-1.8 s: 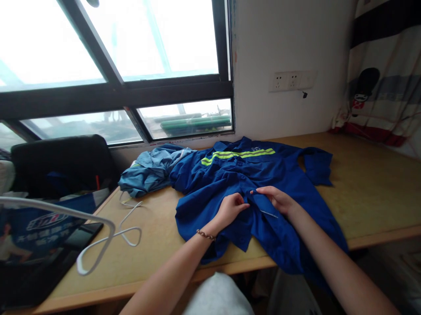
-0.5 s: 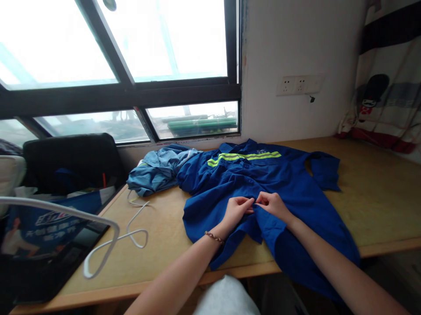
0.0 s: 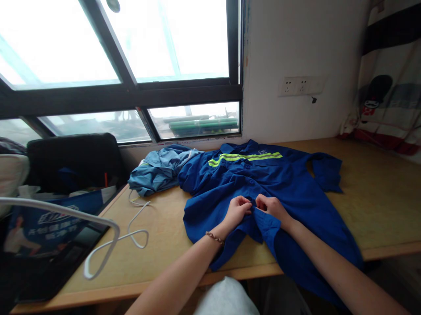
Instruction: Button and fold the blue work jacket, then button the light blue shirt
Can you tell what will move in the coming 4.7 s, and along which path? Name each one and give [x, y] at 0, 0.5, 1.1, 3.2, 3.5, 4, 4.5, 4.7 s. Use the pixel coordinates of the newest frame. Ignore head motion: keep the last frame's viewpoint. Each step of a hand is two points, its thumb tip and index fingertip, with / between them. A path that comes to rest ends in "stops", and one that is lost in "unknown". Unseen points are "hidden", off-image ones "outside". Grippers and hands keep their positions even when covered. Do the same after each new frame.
left hand: [253, 204]/[249, 203] [255, 203]/[250, 203] [255, 206]/[258, 203] [240, 222]/[245, 211] [235, 221]/[239, 214] [249, 195]/[245, 196] [258, 191]/[253, 192] [258, 191]/[252, 192]
right hand: [256, 208]/[260, 209] [256, 202]/[260, 208] [257, 201]/[260, 212] [274, 182]/[268, 185] [273, 183]/[266, 184] [267, 196]/[266, 195] [271, 190]/[270, 197] [264, 192]/[267, 203]

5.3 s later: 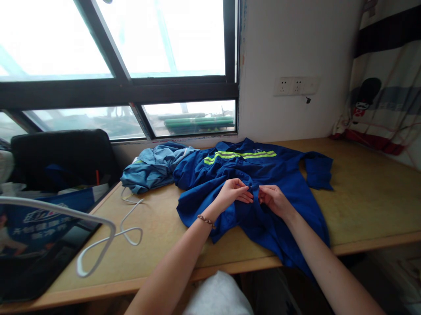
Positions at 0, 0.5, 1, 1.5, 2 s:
right hand: [260, 187]/[258, 194] [253, 193]/[255, 195] stops

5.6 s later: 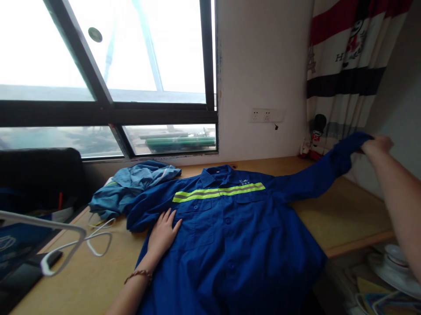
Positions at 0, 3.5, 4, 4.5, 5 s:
dark blue work jacket: [229, 236] [235, 239] [225, 245] [226, 241] [226, 234]
left hand: [180, 220]/[176, 211] [194, 221]/[201, 209] [171, 232]/[179, 216] [179, 192]/[183, 184] [167, 182]/[168, 184]

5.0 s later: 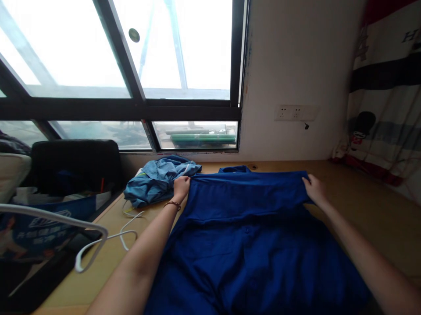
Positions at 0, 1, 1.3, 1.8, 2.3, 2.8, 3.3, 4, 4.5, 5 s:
dark blue work jacket: [249, 238] [244, 232] [247, 217] [255, 197] [256, 222] [251, 223] [254, 227] [261, 235] [259, 236] [251, 234]
left hand: [190, 177]/[191, 179] [198, 187]/[195, 187] [202, 155]/[200, 154] [194, 183]/[192, 177] [176, 245]/[194, 229] [176, 241]/[187, 241] [222, 232]/[228, 219] [196, 230]/[190, 237] [191, 195]/[191, 198] [216, 201]/[212, 193]
right hand: [303, 180]/[303, 181] [283, 185]/[286, 185] [285, 157]/[287, 156] [320, 179]/[316, 174] [341, 249]/[321, 228] [340, 260]/[326, 251] [230, 239]/[222, 226] [309, 250]/[305, 230] [308, 253]/[303, 232] [285, 205]/[284, 195]

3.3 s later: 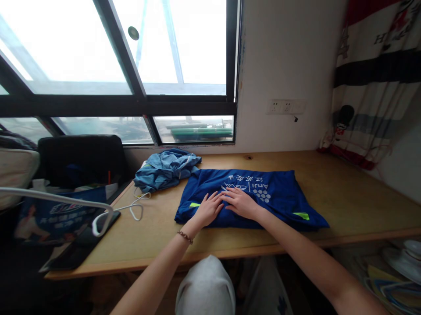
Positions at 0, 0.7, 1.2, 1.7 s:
dark blue work jacket: [247, 199] [253, 208] [252, 210] [246, 209]
left hand: [222, 205]/[226, 197] [201, 205]/[196, 212] [194, 181]/[194, 184] [216, 185]/[213, 178]
right hand: [229, 208]/[222, 199] [291, 218]/[290, 204] [290, 219]/[288, 205] [274, 186]/[274, 178]

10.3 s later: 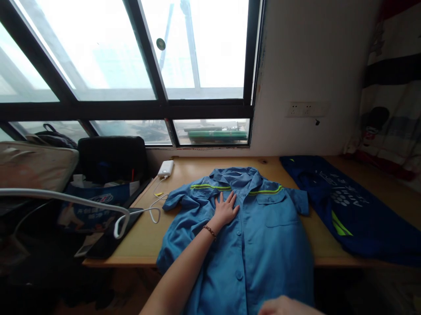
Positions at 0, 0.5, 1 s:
light blue shirt: [239, 234] [235, 234] [234, 220]
left hand: [239, 206]/[237, 195] [238, 213]/[237, 200] [230, 186]/[231, 184]
right hand: [265, 310]/outside [238, 190]/[239, 185] [238, 186]/[239, 185]

